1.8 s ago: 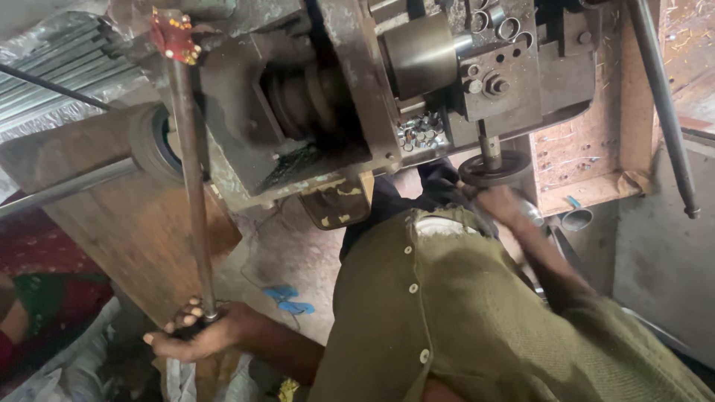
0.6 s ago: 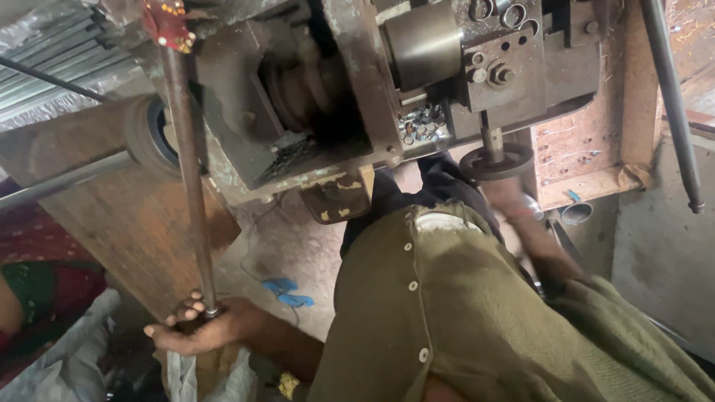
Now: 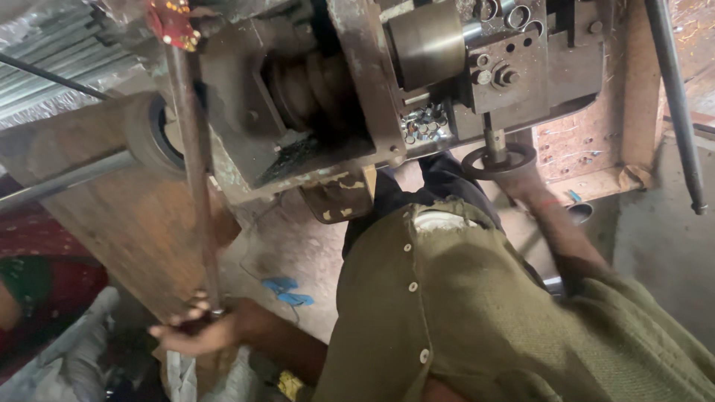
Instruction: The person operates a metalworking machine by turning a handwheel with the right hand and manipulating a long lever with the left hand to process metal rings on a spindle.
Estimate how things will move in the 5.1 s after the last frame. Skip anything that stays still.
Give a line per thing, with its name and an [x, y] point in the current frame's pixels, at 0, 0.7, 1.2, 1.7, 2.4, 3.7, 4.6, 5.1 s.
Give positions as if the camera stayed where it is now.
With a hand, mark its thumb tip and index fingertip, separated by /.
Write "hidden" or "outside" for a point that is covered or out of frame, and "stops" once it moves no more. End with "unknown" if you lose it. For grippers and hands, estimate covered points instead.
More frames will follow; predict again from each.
left hand: [126, 347]/[161, 318] [125, 338]/[160, 320] [154, 298]/[101, 324] [112, 334]/[134, 314] [114, 335]/[146, 318] [147, 299]/[99, 321] [110, 346]/[131, 315] [135, 317]/[112, 321]
right hand: [470, 157]/[451, 156] [512, 133]/[488, 146] [560, 123]/[524, 167] [475, 142]/[485, 155] [448, 168]/[448, 151] [498, 147]/[486, 162] [442, 168]/[450, 159] [451, 170]/[450, 181]

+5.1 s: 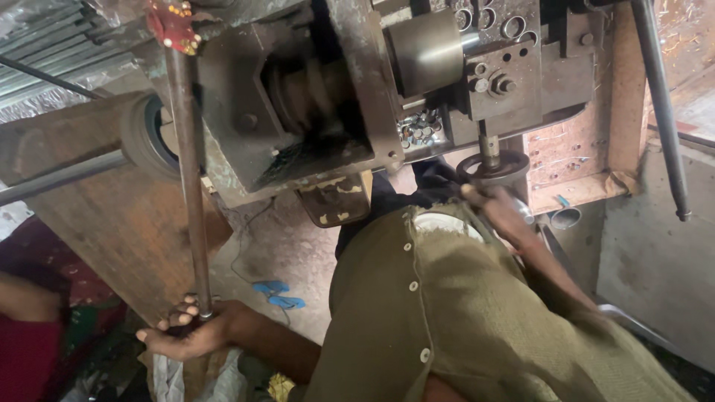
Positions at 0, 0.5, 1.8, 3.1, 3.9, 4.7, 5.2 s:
left hand: [137, 319]/[112, 323] [110, 343]/[133, 313] [128, 347]/[127, 314] [159, 312]/[126, 312] [132, 338]/[158, 318] [123, 338]/[159, 321] [116, 341]/[161, 321]
right hand: [454, 174]/[452, 184] [555, 139]/[511, 164] [469, 164]/[466, 155] [555, 130]/[520, 162] [461, 184]/[458, 165] [487, 138]/[470, 163] [552, 127]/[513, 168]

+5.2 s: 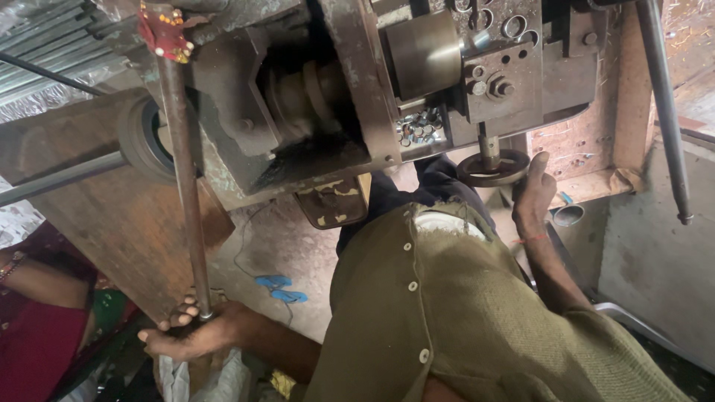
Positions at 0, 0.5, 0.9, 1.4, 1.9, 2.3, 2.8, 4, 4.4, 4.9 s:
left hand: [110, 346]/[156, 325] [111, 344]/[148, 328] [130, 348]/[143, 331] [135, 328]/[164, 319] [120, 337]/[155, 322] [134, 335]/[164, 322] [117, 334]/[154, 322] [121, 339]/[157, 328] [109, 335]/[149, 326] [125, 341]/[119, 321]
right hand: [552, 127]/[512, 168] [451, 159]/[452, 152] [449, 171]/[449, 164] [489, 155]/[474, 151] [538, 141]/[502, 143] [561, 110]/[518, 162] [474, 155]/[475, 146] [482, 155]/[470, 156] [553, 142]/[503, 152] [460, 165]/[459, 179]

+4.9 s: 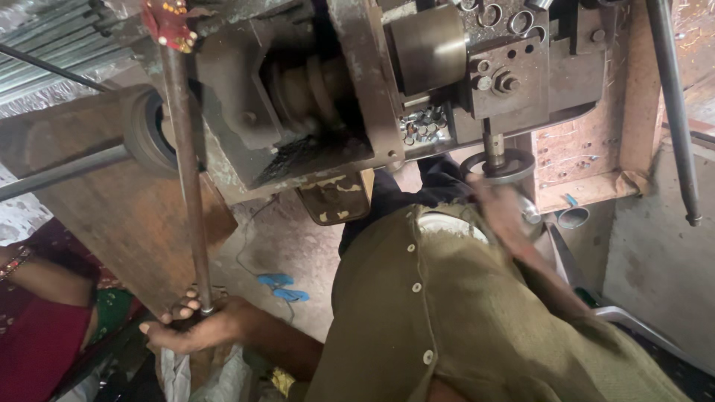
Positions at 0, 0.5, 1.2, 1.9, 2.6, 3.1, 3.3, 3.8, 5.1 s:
left hand: [126, 335]/[120, 314] [115, 334]/[135, 313] [128, 320]/[161, 310] [114, 333]/[154, 321] [128, 331]/[160, 319] [123, 340]/[154, 319] [112, 336]/[152, 326] [130, 330]/[163, 320] [119, 337]/[124, 311]
right hand: [464, 164]/[463, 178] [450, 186]/[456, 188] [459, 156]/[472, 138] [559, 134]/[514, 167] [490, 142]/[497, 132] [469, 162]/[459, 155] [460, 176]/[452, 175] [510, 137]/[483, 157] [457, 190]/[471, 197]

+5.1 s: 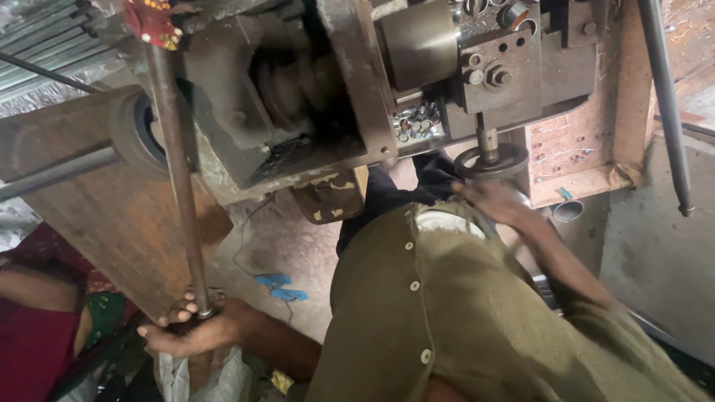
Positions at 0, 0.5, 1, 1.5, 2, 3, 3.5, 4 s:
round metal handwheel: [492, 161] [497, 159] [503, 160] stops
left hand: [112, 341]/[117, 315] [110, 335]/[147, 321] [126, 331]/[163, 317] [126, 336]/[162, 311] [123, 332]/[160, 322] [148, 328]/[177, 320] [133, 331]/[165, 320] [139, 330]/[170, 317]
right hand: [452, 187]/[466, 193] [468, 179]/[457, 183] [519, 126]/[497, 154] [568, 121]/[525, 164] [447, 163]/[457, 155] [499, 123]/[490, 111] [564, 119]/[510, 128] [564, 120]/[514, 135]

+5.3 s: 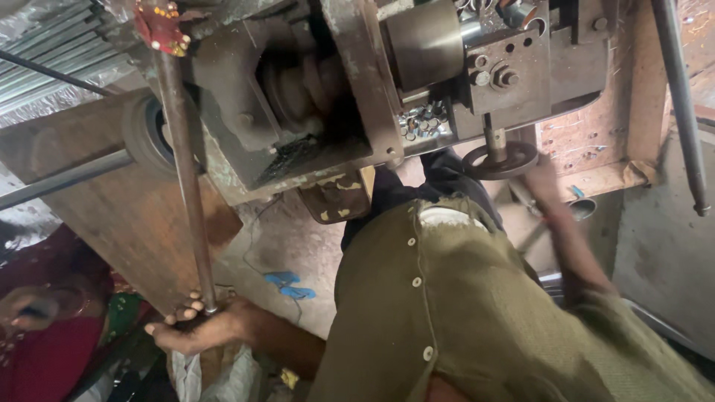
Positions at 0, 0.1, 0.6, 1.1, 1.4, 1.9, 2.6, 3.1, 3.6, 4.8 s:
left hand: [145, 332]/[176, 323] [145, 332]/[174, 324] [149, 329]/[173, 318] [150, 326]/[178, 316] [119, 333]/[153, 320] [129, 343]/[160, 327] [148, 329]/[175, 318] [147, 330]/[174, 321] [130, 329]/[160, 315] [131, 328]/[161, 318]
right hand: [491, 130]/[486, 118] [443, 143]/[445, 140] [568, 111]/[509, 126] [511, 135]/[490, 149] [488, 152]/[486, 142] [466, 150]/[470, 150] [511, 126]/[488, 167] [569, 99]/[509, 134] [445, 148]/[449, 140] [443, 159]/[450, 167]

